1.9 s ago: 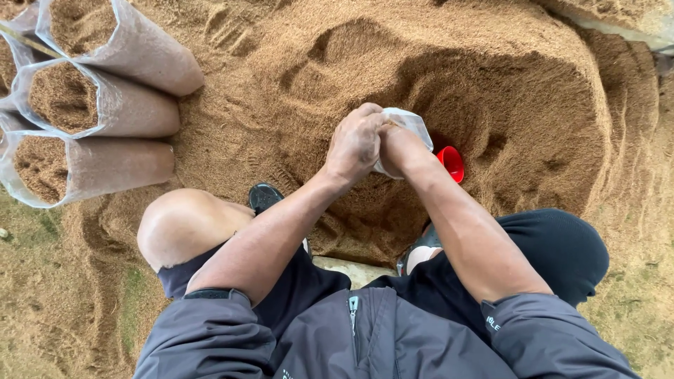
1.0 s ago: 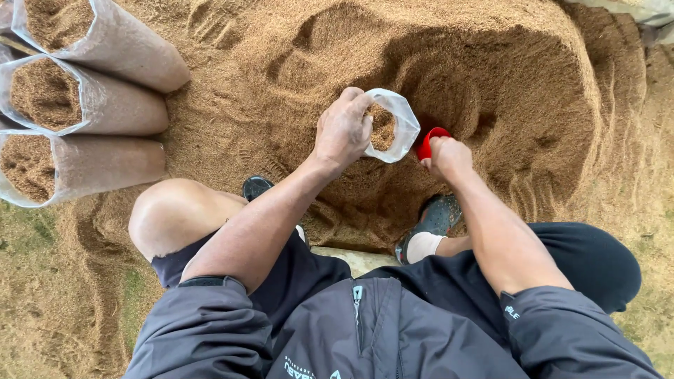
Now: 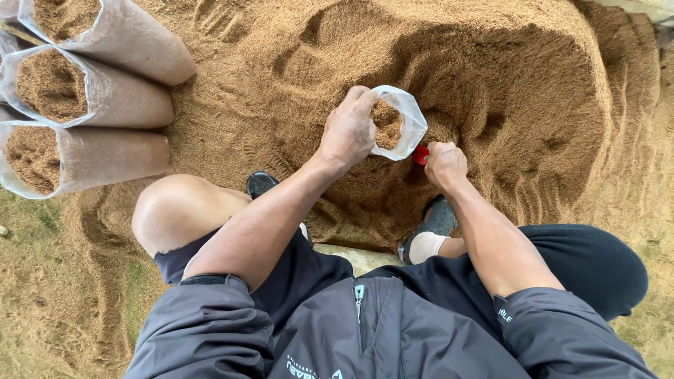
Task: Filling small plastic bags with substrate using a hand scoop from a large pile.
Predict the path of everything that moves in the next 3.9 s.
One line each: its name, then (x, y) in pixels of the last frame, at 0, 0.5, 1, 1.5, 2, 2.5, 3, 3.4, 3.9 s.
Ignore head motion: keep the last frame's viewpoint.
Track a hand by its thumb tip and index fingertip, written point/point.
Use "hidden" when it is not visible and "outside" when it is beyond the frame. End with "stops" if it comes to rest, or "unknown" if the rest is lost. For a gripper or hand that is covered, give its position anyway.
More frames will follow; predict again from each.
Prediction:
red plastic scoop: (423, 154) (444, 112) (406, 143) (393, 131) (429, 136) (378, 181) stops
left hand: (369, 121)/(380, 99) (365, 121)/(382, 94) (362, 119)/(383, 91) (373, 114)/(385, 94) (370, 117)/(381, 101) (378, 109)/(385, 94) (373, 121)/(392, 104) (373, 111)/(390, 103) (371, 116)/(386, 110)
right hand: (427, 157)/(430, 157) (452, 127)/(449, 132) (426, 151)/(426, 149) (425, 129)/(418, 124) (444, 133)/(447, 134) (439, 101)/(429, 101) (375, 143)/(380, 141) (373, 140)/(377, 137) (374, 138)/(376, 136)

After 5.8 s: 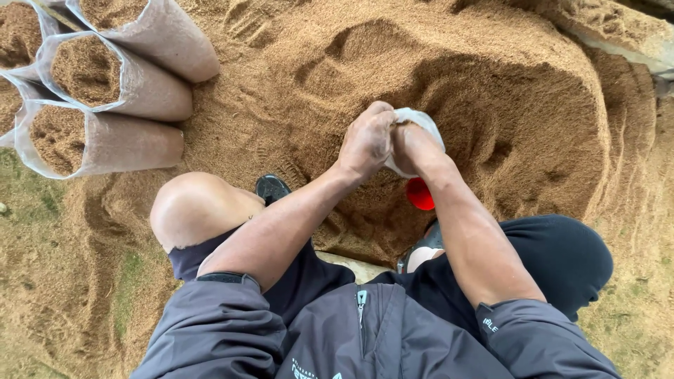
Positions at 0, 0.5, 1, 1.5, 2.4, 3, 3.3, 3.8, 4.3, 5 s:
red plastic scoop: (420, 194) (420, 194) (420, 194) (430, 192) (424, 229) (452, 186) (464, 172) (487, 173) (413, 178) (499, 80)
left hand: (390, 128)/(398, 124) (390, 130)/(400, 123) (384, 126)/(398, 122) (395, 142)/(402, 135) (405, 147)/(404, 134) (398, 160)/(398, 141) (397, 157)/(396, 136) (381, 143)/(398, 123) (384, 149)/(400, 122) (398, 148)/(396, 130)
right hand: (397, 148)/(396, 144) (393, 142)/(402, 135) (440, 126)/(437, 129) (423, 201)/(423, 199) (417, 223)/(418, 222) (442, 184)/(445, 184) (450, 178)/(450, 179) (463, 177)/(461, 177) (417, 168)/(422, 162) (505, 83)/(500, 88)

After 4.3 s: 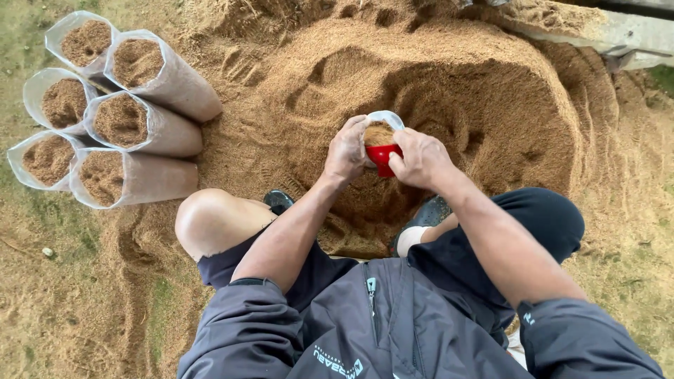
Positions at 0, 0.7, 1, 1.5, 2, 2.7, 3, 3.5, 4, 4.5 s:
red plastic scoop: (383, 156) (435, 73) (454, 39) (451, 49) (439, 68) stops
left hand: (365, 144)/(374, 120) (371, 137)/(368, 124) (282, 172)/(266, 166) (251, 218)/(240, 252) (241, 141)/(230, 164) (353, 122)/(331, 126) (365, 144)/(352, 130) (354, 151)/(341, 135) (357, 145)/(340, 132) (382, 151)/(357, 145)
right hand: (393, 154)/(397, 150) (450, 75)/(448, 80) (455, 57)/(456, 66) (441, 76)/(448, 78) (433, 93)/(433, 89) (396, 133)/(413, 132) (390, 134)/(404, 121) (398, 126)/(407, 114) (395, 122)/(407, 109) (399, 124)/(406, 123)

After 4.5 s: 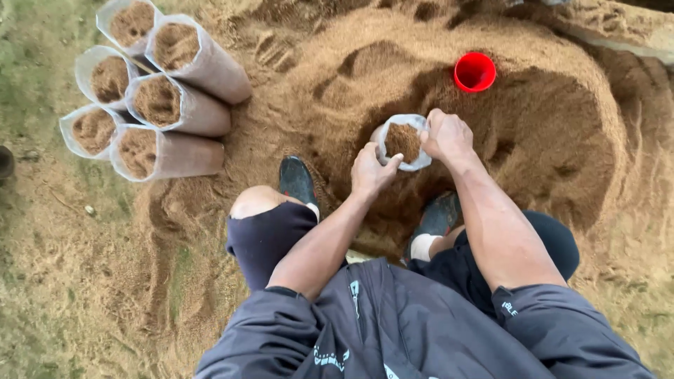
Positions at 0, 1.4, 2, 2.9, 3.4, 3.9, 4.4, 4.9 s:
red plastic scoop: (475, 73) (475, 73) (475, 73) (476, 78) (467, 99) (441, 139) (453, 126) (451, 120)
left hand: (402, 162)/(379, 152) (379, 139)/(379, 138) (384, 140)/(387, 136) (387, 145)/(368, 138) (393, 147)/(372, 138) (390, 149)/(370, 140) (380, 144)/(373, 134) (384, 142)/(377, 130)
right hand: (424, 135)/(432, 134) (404, 173)/(392, 144) (399, 176)/(390, 154) (455, 108)/(468, 96) (468, 111)/(472, 105) (446, 140)/(445, 136) (453, 137)/(454, 136) (457, 141)/(454, 144)

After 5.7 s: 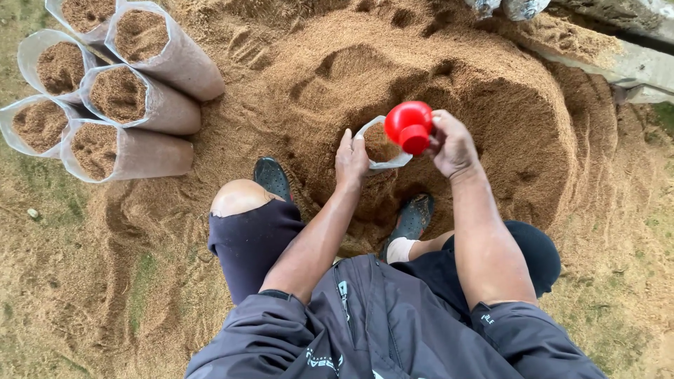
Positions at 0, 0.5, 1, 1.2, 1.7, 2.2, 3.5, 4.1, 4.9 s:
red plastic scoop: (410, 126) (428, 123) (425, 132) (424, 135) (424, 135) (424, 135) (424, 135) (424, 135) (430, 129)
left hand: (359, 137)/(348, 130) (372, 157)/(366, 166) (370, 159)/(366, 166) (370, 160)/(368, 164) (367, 157)/(365, 164) (353, 142)/(355, 141) (349, 131)/(343, 123) (354, 137)/(350, 133) (368, 157)/(342, 146)
right hand: (433, 120)/(427, 119) (422, 139)/(424, 139) (412, 131)/(408, 125) (380, 167)/(372, 153) (379, 169)/(383, 156) (370, 174)/(363, 147) (378, 162)/(376, 167) (372, 166)/(373, 142) (422, 149)/(426, 147)

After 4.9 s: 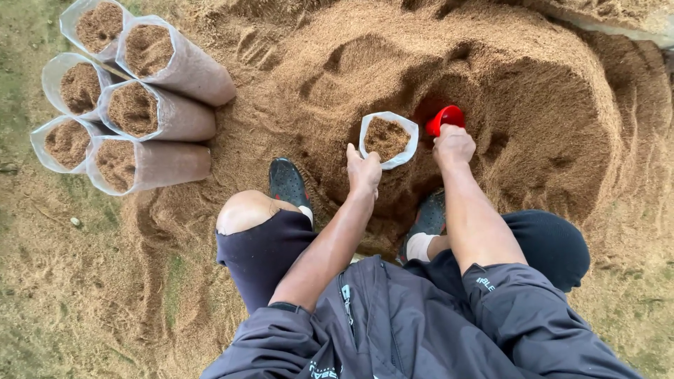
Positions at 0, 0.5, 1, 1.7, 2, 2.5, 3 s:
red plastic scoop: (445, 120) (446, 139) (455, 122) (436, 115) (390, 150) (403, 124) (449, 119)
left hand: (378, 157)/(351, 145) (380, 147)/(352, 142) (369, 141)/(356, 130) (354, 126)/(359, 130) (336, 128)/(362, 124) (357, 126)/(361, 128) (362, 137)/(356, 130)
right hand: (438, 141)/(442, 139) (456, 141)/(456, 134) (457, 135)/(458, 131) (444, 138)/(441, 138) (406, 161)/(403, 160) (427, 129)/(426, 128) (444, 131)/(446, 130)

